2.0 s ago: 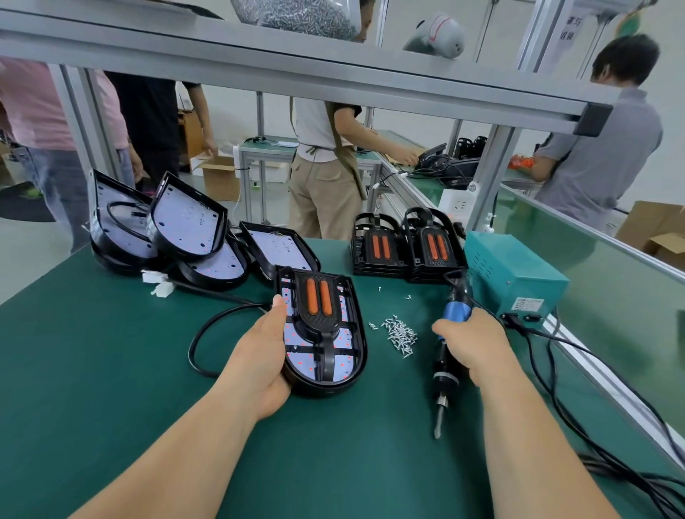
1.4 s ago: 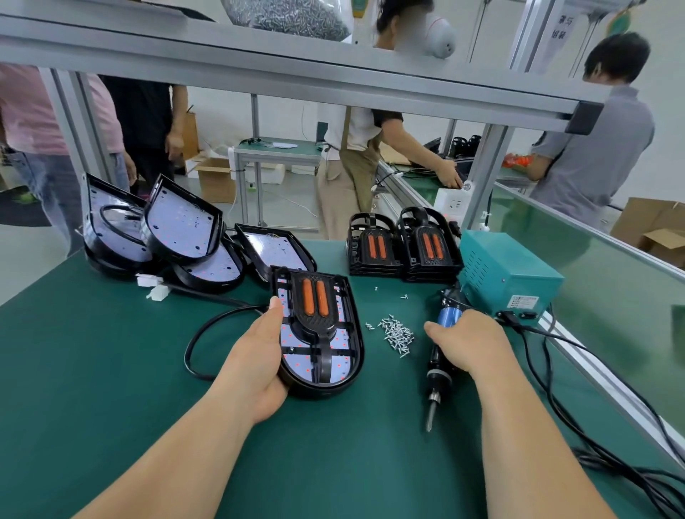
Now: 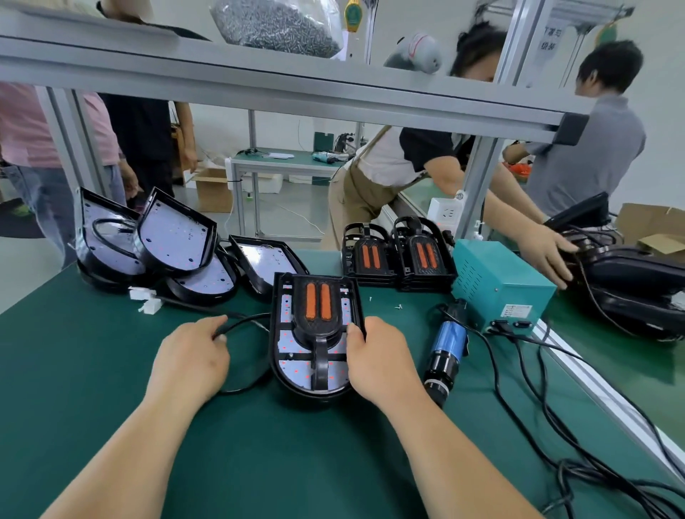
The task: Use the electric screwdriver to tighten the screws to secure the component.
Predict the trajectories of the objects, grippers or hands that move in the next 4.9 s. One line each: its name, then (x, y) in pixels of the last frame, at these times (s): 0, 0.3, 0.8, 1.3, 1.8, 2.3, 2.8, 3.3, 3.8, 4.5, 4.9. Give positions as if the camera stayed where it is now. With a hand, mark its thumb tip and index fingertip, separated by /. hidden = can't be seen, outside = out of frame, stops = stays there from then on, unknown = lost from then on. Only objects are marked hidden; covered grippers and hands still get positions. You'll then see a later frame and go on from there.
assembled black device with orange strips: (316, 334) (305, 330) (267, 304) (319, 345) (299, 347) (302, 322) (335, 313) (310, 338) (227, 302) (295, 328) (306, 327)
left hand: (216, 334)/(219, 311) (278, 318)/(292, 316) (255, 319)/(276, 306) (290, 344)/(302, 313) (266, 333)/(265, 317) (253, 306)/(254, 325) (250, 345)/(269, 338) (281, 302)/(307, 305) (214, 300)/(233, 286) (281, 323)/(289, 299) (278, 318)/(300, 319)
right hand: (352, 320)/(361, 345) (343, 316)/(352, 343) (325, 328)/(313, 344) (303, 325)/(288, 333) (321, 333)/(307, 330) (324, 309)/(314, 297) (358, 307)/(348, 288) (337, 312)/(330, 278) (315, 307)/(290, 349) (317, 314)/(322, 306) (331, 323)/(323, 322)

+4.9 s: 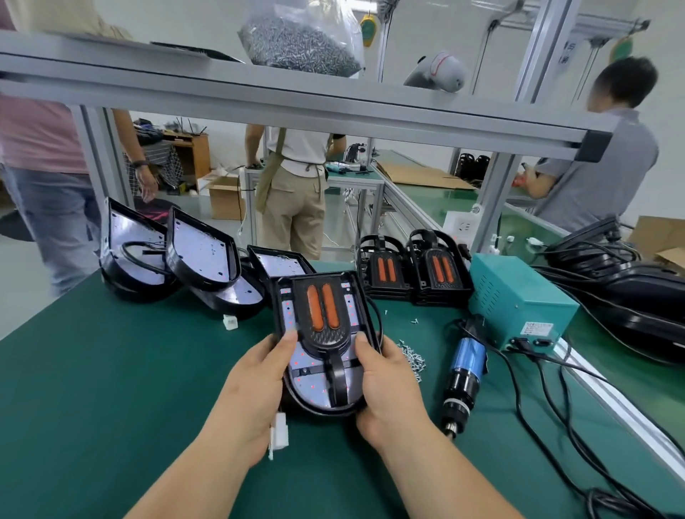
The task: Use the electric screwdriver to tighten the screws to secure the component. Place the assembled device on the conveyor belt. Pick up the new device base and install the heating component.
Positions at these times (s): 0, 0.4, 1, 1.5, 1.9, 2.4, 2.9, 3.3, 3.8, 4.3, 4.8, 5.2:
assembled black device with orange strips: (324, 341) (303, 344) (314, 334) (314, 337) (330, 326) (567, 361) outside outside outside outside hidden hidden
left hand: (297, 332)/(318, 334) (274, 322)/(311, 317) (291, 333)/(311, 324) (283, 329)/(303, 319) (298, 328)/(310, 318) (483, 335)/(503, 335) outside outside outside (684, 383)/outside (366, 333)/(379, 319) (266, 350)/(273, 334)
right hand: (349, 338)/(340, 336) (331, 338)/(310, 338) (335, 331)/(313, 332) (360, 326)/(318, 333) (378, 314)/(338, 320) (587, 356)/(530, 342) outside outside outside outside (439, 311)/(443, 293) (302, 340)/(315, 324)

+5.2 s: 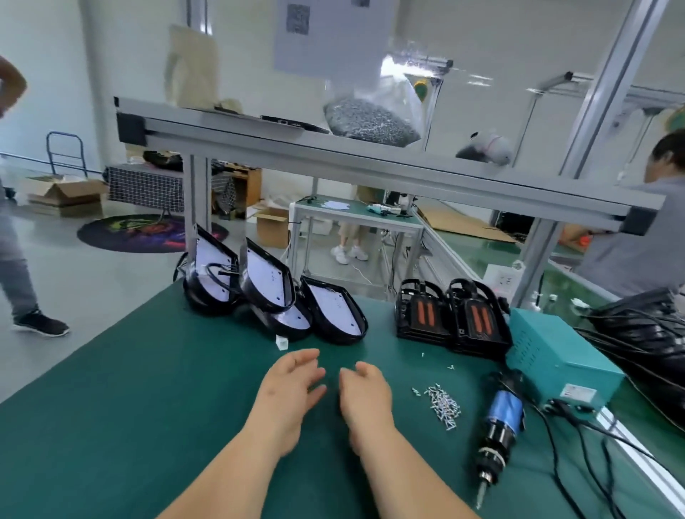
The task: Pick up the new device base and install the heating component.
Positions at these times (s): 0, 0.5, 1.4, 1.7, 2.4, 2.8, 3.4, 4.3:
black device base with white LED board: (334, 310) (329, 307) (338, 374) (349, 383) (346, 383) (346, 387) (345, 383) (359, 372)
black heating component with orange strips: (424, 310) (424, 310) (424, 310) (424, 310) (417, 304) (385, 300) (347, 369) (361, 353)
left hand: (313, 373)/(320, 359) (315, 355)/(319, 341) (320, 380)/(326, 338) (332, 373)/(324, 320) (330, 355)/(334, 336) (326, 341)/(335, 342) (316, 328)/(343, 346) (359, 357)/(348, 329)
right hand: (344, 368)/(356, 355) (335, 333)/(346, 320) (350, 365)/(371, 406) (408, 321)/(404, 335) (404, 311)/(426, 321) (391, 328)/(383, 286) (369, 350)/(324, 346) (397, 350)/(368, 356)

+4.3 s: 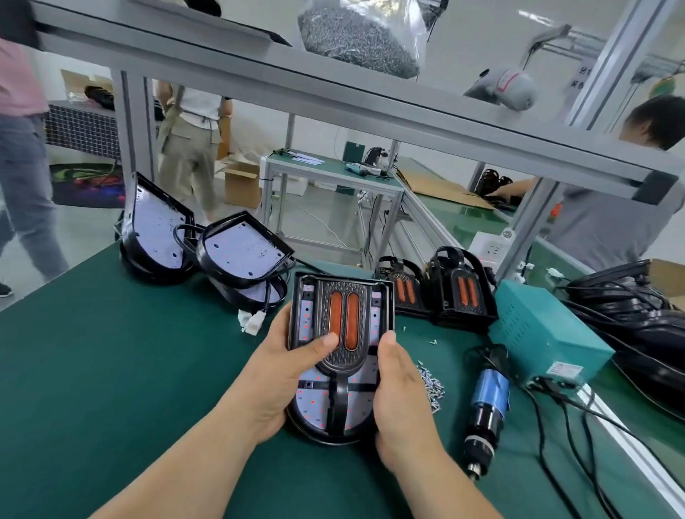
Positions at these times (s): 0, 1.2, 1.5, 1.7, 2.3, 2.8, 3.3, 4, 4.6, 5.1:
black device base with white LED board: (338, 358) (333, 397) (326, 394) (317, 403) (366, 414) (336, 426) (321, 431) (324, 419) (340, 403) (329, 402)
black heating component with orange strips: (341, 334) (333, 370) (329, 368) (323, 374) (381, 381) (340, 422) (322, 423) (321, 385) (339, 370) (329, 370)
left hand: (339, 341)/(326, 305) (296, 337)/(310, 340) (289, 359)/(311, 362) (292, 354)/(308, 376) (344, 301)/(357, 313) (331, 230)/(345, 235) (357, 171)/(371, 180) (237, 249)/(234, 240) (299, 334)/(303, 310) (302, 333)/(322, 339)
right hand: (383, 331)/(349, 337) (366, 345)/(331, 366) (355, 347)/(320, 362) (353, 352)/(313, 362) (386, 364)/(333, 364) (367, 391)/(326, 387) (359, 392)/(322, 391) (359, 368)/(326, 394) (377, 365)/(346, 388) (372, 362)/(347, 382)

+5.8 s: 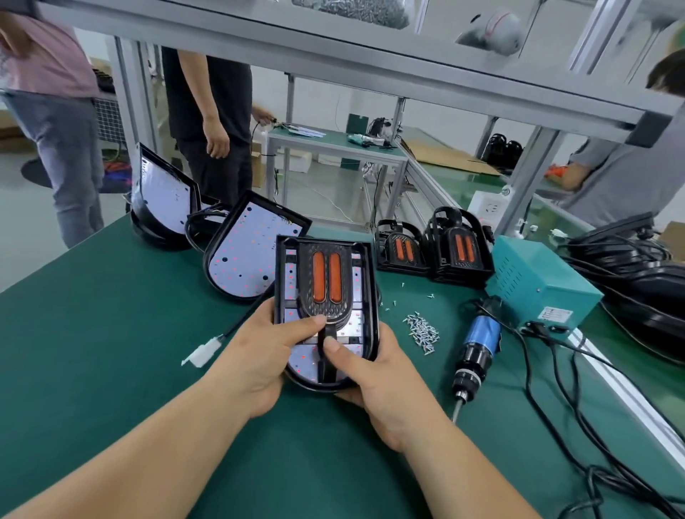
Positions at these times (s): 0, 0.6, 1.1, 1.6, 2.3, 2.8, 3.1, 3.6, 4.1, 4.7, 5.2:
blue and black electric screwdriver: (478, 349) (478, 349) (478, 349) (478, 349) (486, 347) (521, 330) (524, 330) (553, 315) (561, 337) (569, 337) (572, 336)
black device base with white LED board: (325, 314) (351, 339) (325, 317) (314, 317) (342, 359) (361, 367) stops
black heating component with orange strips: (325, 291) (356, 316) (326, 292) (316, 293) (351, 337) (414, 334) stops
small silver screw: hidden hidden hidden hidden hidden hidden hidden hidden (424, 292) (440, 333) (439, 333)
left hand: (323, 322)/(322, 301) (350, 341)/(345, 314) (326, 311)/(323, 299) (319, 320)/(318, 304) (343, 349)/(303, 301) (361, 263)/(368, 258) (407, 286)/(406, 288) (405, 303)/(396, 301) (419, 297)/(423, 293) (438, 328)/(441, 341) (437, 324)/(440, 341)
right hand: (320, 345)/(336, 324) (361, 307)/(349, 301) (323, 331)/(334, 322) (315, 345)/(331, 350) (467, 335)/(483, 351) (524, 294)/(512, 297) (559, 295)/(524, 296) (577, 282)/(549, 283) (585, 301)/(558, 311) (605, 305)/(577, 311) (606, 304)/(582, 310)

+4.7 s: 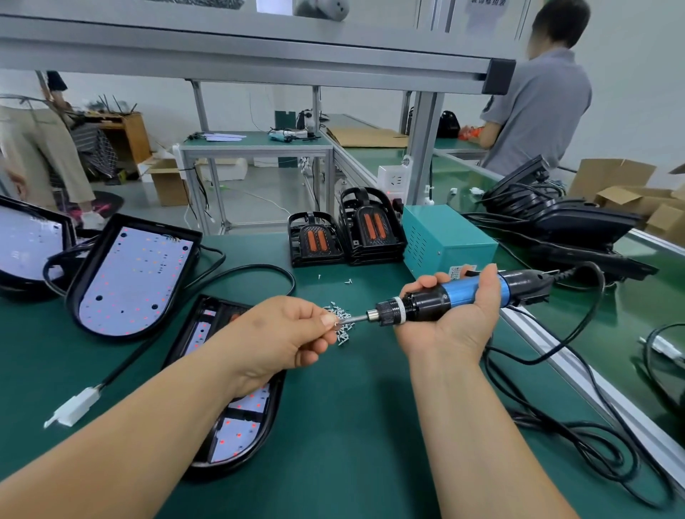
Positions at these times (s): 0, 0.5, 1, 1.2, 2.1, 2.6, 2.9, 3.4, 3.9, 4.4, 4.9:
blue and black electric screwdriver: (455, 295) (456, 294) (453, 260) (449, 263) (448, 280) (416, 269) (406, 261) (403, 264) (361, 269) (346, 252) (353, 262)
black device base with white LED board: (227, 391) (227, 391) (227, 391) (227, 391) (227, 391) (230, 368) (233, 365) (234, 365) (228, 369) (223, 372) (233, 363)
black heating component with orange strips: (232, 319) (232, 319) (232, 319) (232, 319) (232, 319) (213, 342) (214, 340) (217, 341) (208, 345) (190, 346) (210, 342)
small silver screw: (336, 322) (335, 322) (325, 311) (316, 310) (322, 315) (293, 310) (295, 307) (291, 312) (275, 323) (271, 326) hidden
left hand: (334, 317)/(336, 331) (334, 313)/(336, 330) (328, 303)/(328, 317) (322, 303)/(318, 314) (209, 305)/(187, 301) (240, 365)/(249, 327) (242, 363)/(246, 326) (242, 363)/(245, 327) (237, 363)/(250, 347) (235, 366)/(242, 355) (249, 354)/(251, 350)
right hand: (482, 256)/(462, 267) (482, 255)/(464, 265) (479, 228)/(458, 218) (436, 231)/(451, 220) (480, 232)/(462, 247) (433, 222)/(419, 235) (412, 215)/(415, 213) (406, 217)/(409, 219) (367, 233)/(376, 218) (349, 210)/(351, 215) (351, 218)/(365, 229)

